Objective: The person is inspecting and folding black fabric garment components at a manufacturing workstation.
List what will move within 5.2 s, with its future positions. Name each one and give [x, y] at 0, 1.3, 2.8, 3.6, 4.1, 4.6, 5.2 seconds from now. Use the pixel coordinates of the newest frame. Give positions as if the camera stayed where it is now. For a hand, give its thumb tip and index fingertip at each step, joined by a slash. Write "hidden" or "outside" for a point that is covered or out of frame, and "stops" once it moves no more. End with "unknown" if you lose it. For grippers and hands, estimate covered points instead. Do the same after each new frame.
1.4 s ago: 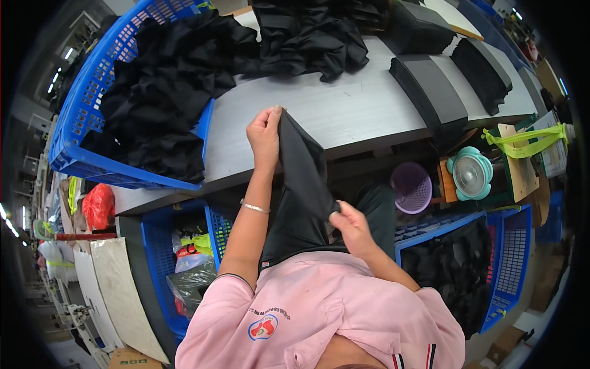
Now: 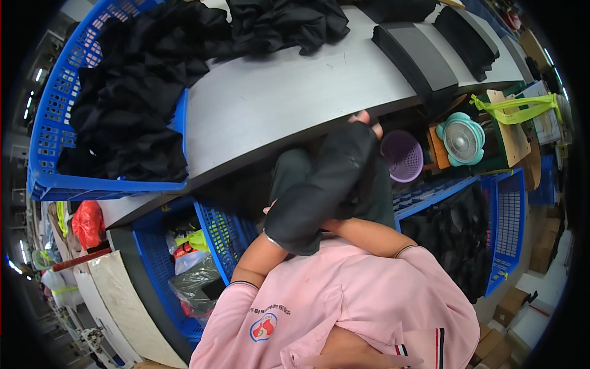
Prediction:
black fabric pouch: [323, 184] [277, 181] [294, 166] [288, 101] [294, 99] [294, 101] [295, 92]
left hand: [363, 160]/[365, 126] [294, 180]/[290, 150] [310, 173]/[312, 159] [282, 151]/[283, 138] [262, 112]/[275, 106] [274, 108]/[288, 103] [264, 121]/[266, 111]
right hand: [295, 186]/[297, 193] [311, 159]/[320, 146] [338, 130]/[337, 128] [342, 60]/[340, 57] [313, 120]/[307, 113] [304, 117]/[300, 106] [333, 104]/[332, 97]

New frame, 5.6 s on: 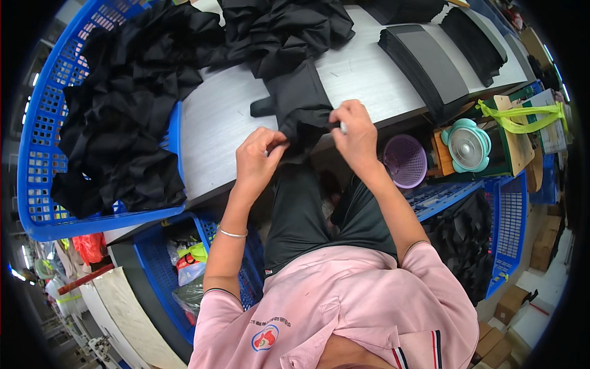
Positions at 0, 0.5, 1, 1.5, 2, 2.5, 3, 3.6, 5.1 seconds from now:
black fabric pouch: [299, 109] [308, 110] [304, 108] [297, 116] [297, 116] [297, 116] [323, 123] [361, 160] [295, 138]
flat dark gray insert panel: [433, 63] [433, 63] [433, 63] [405, 82] [326, 179] [339, 180] hidden hidden hidden
left hand: [284, 148]/[283, 140] [301, 118]/[302, 95] [300, 108]/[292, 85] [363, 172]/[366, 139] [339, 184]/[353, 168] [298, 155]/[289, 136] [338, 179]/[357, 165] [338, 196]/[331, 159] [277, 189]/[273, 167]
right hand: [335, 126]/[332, 120] [338, 120]/[341, 113] [426, 80]/[436, 72] [411, 123]/[415, 122] [363, 210]/[367, 206] [359, 203]/[356, 180] [330, 159]/[334, 154] [367, 151]/[355, 132] [303, 169]/[302, 150]

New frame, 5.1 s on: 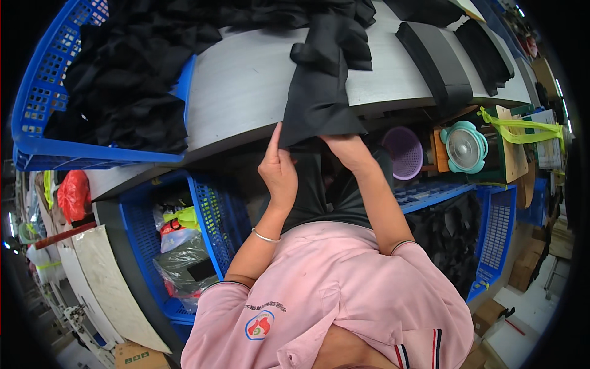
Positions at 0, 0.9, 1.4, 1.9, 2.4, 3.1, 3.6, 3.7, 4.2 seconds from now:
black fabric pouch: [322, 88] [328, 83] [341, 98] [337, 170] [370, 199] [422, 219] [437, 278] hidden hidden
left hand: [285, 148]/[284, 124] [322, 151]/[330, 153] [297, 156]/[290, 147] [313, 161]/[303, 144] [319, 167]/[317, 152] [377, 169]/[385, 173] [477, 330]/[479, 325] [497, 328]/[496, 321] [453, 121]/[461, 114]
right hand: [314, 131]/[315, 113] [308, 137]/[308, 127] [317, 146]/[319, 140] [374, 159]/[372, 162] [371, 177]/[375, 168] [415, 202]/[418, 194] [436, 270]/[445, 275] [436, 268]/[451, 270] [430, 219]/[445, 214]

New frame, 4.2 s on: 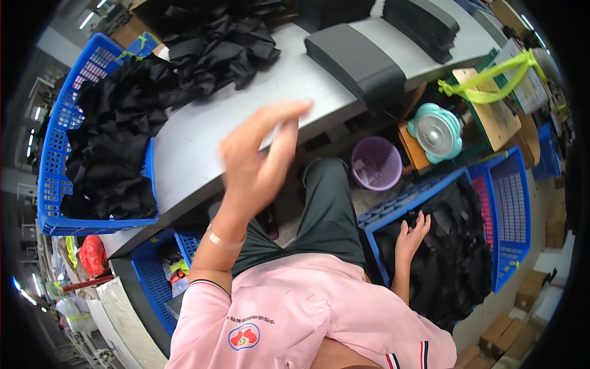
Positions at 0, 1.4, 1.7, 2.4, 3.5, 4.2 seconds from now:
black fabric pouch: hidden [231, 160] [246, 163] [241, 181] [284, 207] [286, 156]
left hand: [293, 134]/[303, 120] [217, 193]/[217, 185] [232, 201]/[243, 190] [275, 225]/[292, 205] [241, 167]/[246, 168] [255, 184]/[255, 182]
right hand: [405, 223]/[421, 212] [245, 184]/[242, 179] [267, 166]/[260, 161] [233, 154]/[230, 152] [251, 150]/[247, 136] [265, 152]/[266, 151]

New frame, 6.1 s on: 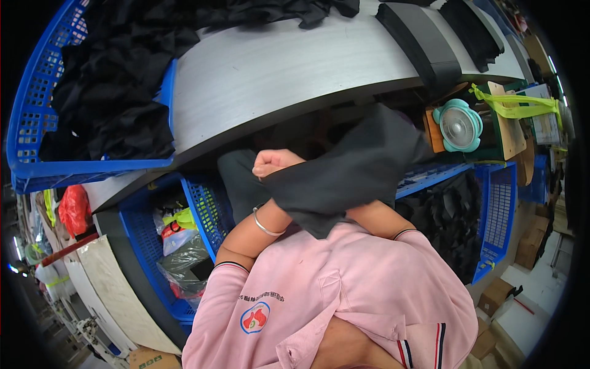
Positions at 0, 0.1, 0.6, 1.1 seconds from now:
black fabric pouch: [348, 173] [341, 164] [294, 163] [294, 170]
left hand: [283, 166]/[297, 165] [282, 164]/[294, 161] [302, 148]/[315, 140] [304, 156]/[311, 142]
right hand: [266, 156]/[266, 158] [267, 157]/[268, 159] [337, 131]/[340, 118] [355, 130]/[348, 129]

